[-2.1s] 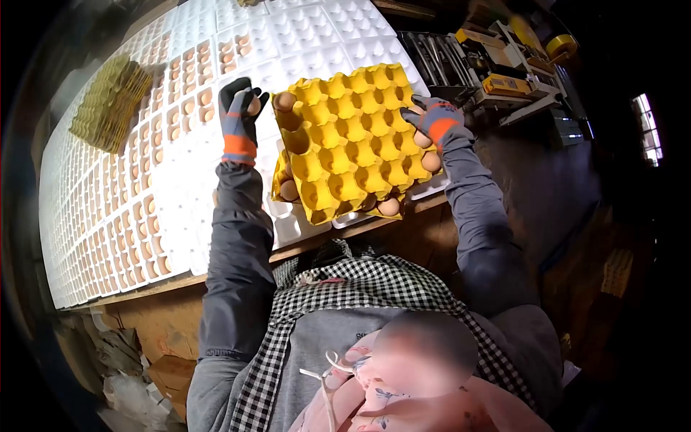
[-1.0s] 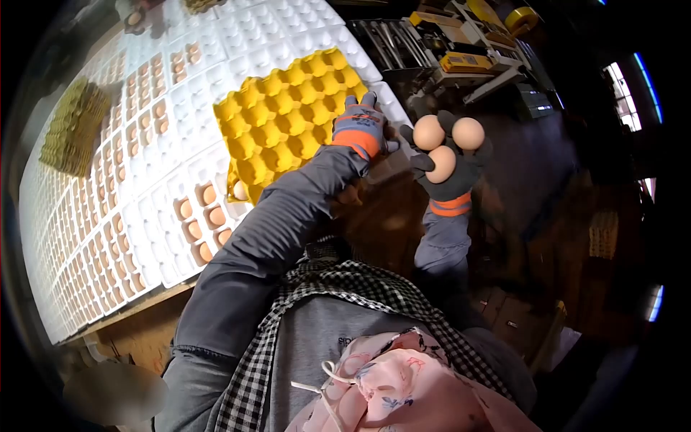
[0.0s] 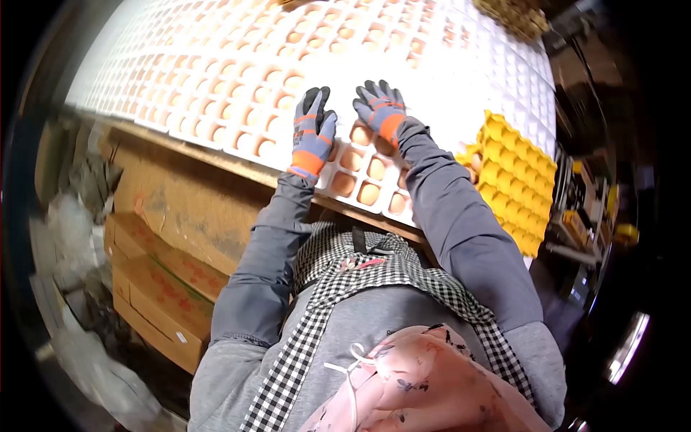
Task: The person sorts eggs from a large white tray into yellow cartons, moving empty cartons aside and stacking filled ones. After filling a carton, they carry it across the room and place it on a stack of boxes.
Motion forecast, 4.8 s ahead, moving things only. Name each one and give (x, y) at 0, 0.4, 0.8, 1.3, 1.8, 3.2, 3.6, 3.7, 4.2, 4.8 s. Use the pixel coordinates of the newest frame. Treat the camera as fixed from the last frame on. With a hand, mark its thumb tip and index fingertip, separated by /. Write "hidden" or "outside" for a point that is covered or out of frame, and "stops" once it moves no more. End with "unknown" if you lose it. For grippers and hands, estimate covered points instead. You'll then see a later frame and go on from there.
yellow egg carton: (516, 181) (516, 187) outside outside stops
yellow egg carton: (473, 167) (473, 167) (473, 167) (473, 167) (505, 188) (491, 181) stops
handful of brown eggs: (315, 106) (300, 94) (285, 82) (285, 82) hidden hidden hidden hidden hidden hidden
handful of brown eggs: hidden hidden hidden hidden hidden (495, 187) (335, 180) (321, 177) (312, 173) hidden
handful of brown eggs: hidden hidden hidden hidden hidden (527, 198) (399, 145) (361, 131) (315, 76) hidden
left hand: (335, 120)/(331, 99) (350, 129)/(345, 106) (291, 95)/(285, 80) (289, 91)/(283, 76) (442, 184)/(468, 158) (482, 193)/(499, 176) (345, 192)/(322, 165) (332, 190)/(316, 163) (316, 180)/(302, 154) (410, 203)/(420, 181)
right hand: (354, 104)/(358, 86) (469, 205)/(498, 176) outside outside (481, 241)/(496, 215) (527, 204)/(526, 189) (392, 169)/(392, 136) (360, 153)/(363, 121) (314, 81)/(313, 65) (456, 133)/(450, 125)

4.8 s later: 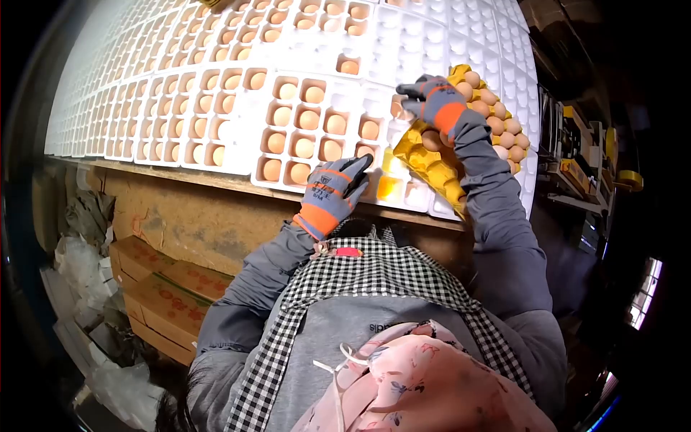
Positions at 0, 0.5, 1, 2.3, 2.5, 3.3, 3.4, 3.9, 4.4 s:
yellow egg carton: (462, 138) (462, 138) (476, 151) (457, 160) (457, 160) (457, 160) (457, 160) (457, 160) (488, 153)
white foam tray with broken egg: (394, 151) (394, 151) (407, 159) (477, 120) (541, 155) (551, 190) (549, 187) (538, 176) (311, 104)
left hand: (363, 184)/(369, 158) (367, 207)/(386, 190) (386, 206)/(396, 199) (404, 107)/(441, 87) (562, 166)/(562, 98) (577, 208)/(550, 150) (576, 208)/(550, 150) (544, 229)/(537, 156) (267, 136)/(274, 117)
right hand: (409, 95)/(402, 87) (407, 109)/(403, 105) (459, 167)/(468, 137) (543, 163)/(561, 123) (572, 214)/(604, 194) (542, 260)/(584, 260) (541, 261)/(581, 261) (529, 246)/(552, 232) (417, 190)/(432, 163)

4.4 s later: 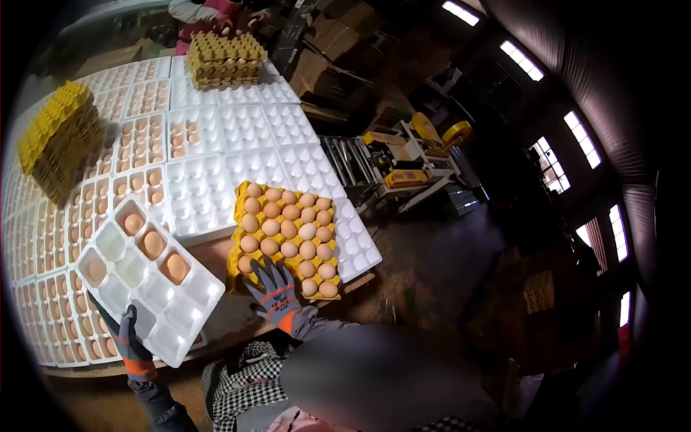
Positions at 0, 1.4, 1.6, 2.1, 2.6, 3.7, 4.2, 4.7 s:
white foam tray with broken egg: (149, 279) (226, 287) stops
handful of three brown eggs: hidden (326, 286) (326, 286) (326, 286) (329, 287) (339, 249) (330, 257) (199, 275)
handful of brown eggs: hidden hidden hidden (315, 273) (311, 273) (295, 240) (284, 302) (188, 324)
left hand: (131, 318)/(129, 300) (237, 302)/(232, 279) (202, 270)/(198, 259) (197, 251)/(190, 249) (317, 302)/(316, 278) (307, 251)/(307, 236) (297, 316)/(276, 290) (201, 326)/(175, 315)
right hand: (255, 303)/(251, 277) (274, 309)/(262, 289) (329, 271)/(325, 255) (348, 289)/(345, 275) (333, 308)/(328, 290) (332, 265)/(332, 243) (342, 251)/(312, 246) (199, 282)/(181, 270)

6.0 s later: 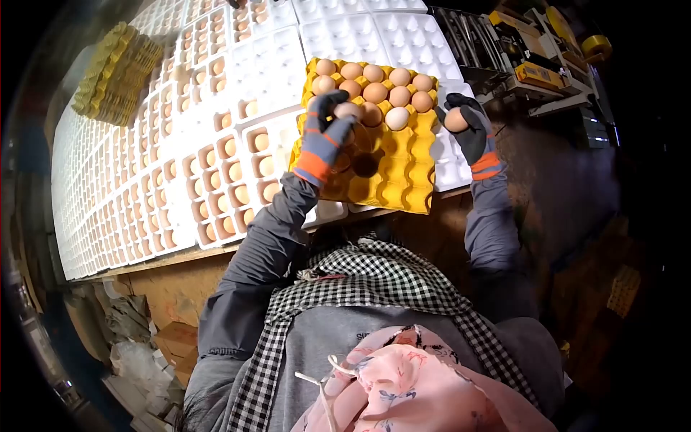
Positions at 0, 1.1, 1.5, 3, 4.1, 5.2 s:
handful of three brown eggs: (457, 120) (438, 101) (335, 95) hidden hidden hidden
handful of brown eggs: (347, 112) (363, 74) (258, 118) hidden hidden hidden
handful of three brown eggs: hidden hidden hidden (344, 105) (392, 66) (256, 38)
handful of brown eggs: hidden hidden hidden (310, 97) (305, 57) (220, 79)
left hand: (357, 119)/(354, 101) (378, 89)/(382, 64) (255, 128)/(259, 112) (317, 111)/(313, 89) (311, 75)/(323, 52) (231, 81)/(224, 64)
right hand: (447, 110)/(442, 91) (432, 109)/(434, 88) (351, 75)/(309, 70) (336, 106)/(348, 99) (381, 53)/(372, 41) (246, 46)/(245, 34)

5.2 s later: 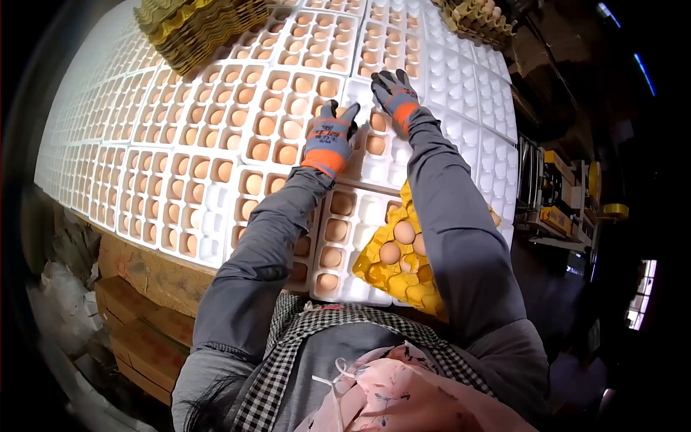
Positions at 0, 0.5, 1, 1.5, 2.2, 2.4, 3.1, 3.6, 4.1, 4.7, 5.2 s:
handful of three brown eggs: hidden (492, 218) (515, 234) (529, 250) (434, 238) (474, 247) (409, 124) hidden hidden hidden hidden
handful of brown eggs: hidden (473, 198) (471, 181) (442, 208) (401, 242) (383, 252) (383, 113) hidden hidden hidden hidden
single brown egg: (405, 232) (405, 232) (405, 232) (405, 232) (405, 232) (405, 232) (405, 232) (405, 232) (415, 207) (436, 143) (436, 143)
left hand: (352, 127)/(355, 105) (408, 122)/(414, 97) (480, 193)/(484, 184) (467, 232)/(485, 220) (384, 259)/(401, 248) (385, 266)/(390, 236) (396, 124)/(385, 95) (415, 78)/(414, 67) (388, 195)/(403, 176) (397, 185)/(408, 173) (391, 202)/(389, 179)
right hand: (373, 90)/(376, 75) (491, 221)/(503, 202) (512, 218)/(511, 211) (539, 248)/(538, 224) (427, 258)/(436, 229) (490, 246)/(459, 213) (406, 115)/(408, 98) (484, 250)/(487, 231) (433, 218)/(438, 194) (520, 247)/(528, 244) (488, 267)/(505, 253)

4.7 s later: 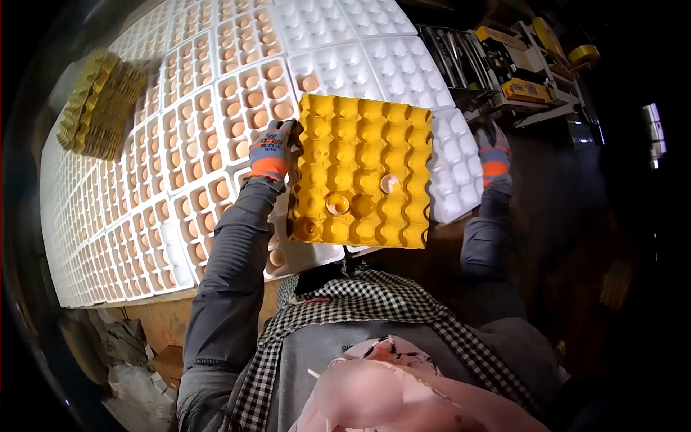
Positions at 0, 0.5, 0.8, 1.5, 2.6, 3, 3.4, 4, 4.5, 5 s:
yellow egg carton: (363, 171) (363, 172) (366, 167) (178, 383) (115, 290) (119, 349) (71, 349) (58, 127) (38, 190) (32, 288)
left hand: (285, 141)/(290, 125) (277, 160)/(266, 141) (307, 211)/(280, 184) (197, 410)/(194, 405) (215, 397)/(219, 410) (176, 389)/(178, 402) (107, 360)/(97, 354) (59, 119)/(46, 107) (268, 379)/(283, 380) (300, 358)/(319, 346)
right hand: (475, 131)/(484, 123) (440, 169)/(454, 145) (426, 187)/(447, 159) (178, 370)/(179, 364) (133, 282)/(123, 274) (130, 341)/(127, 331) (92, 355)/(81, 332) (195, 377)/(209, 366) (221, 399)/(236, 404) (310, 403)/(324, 398)

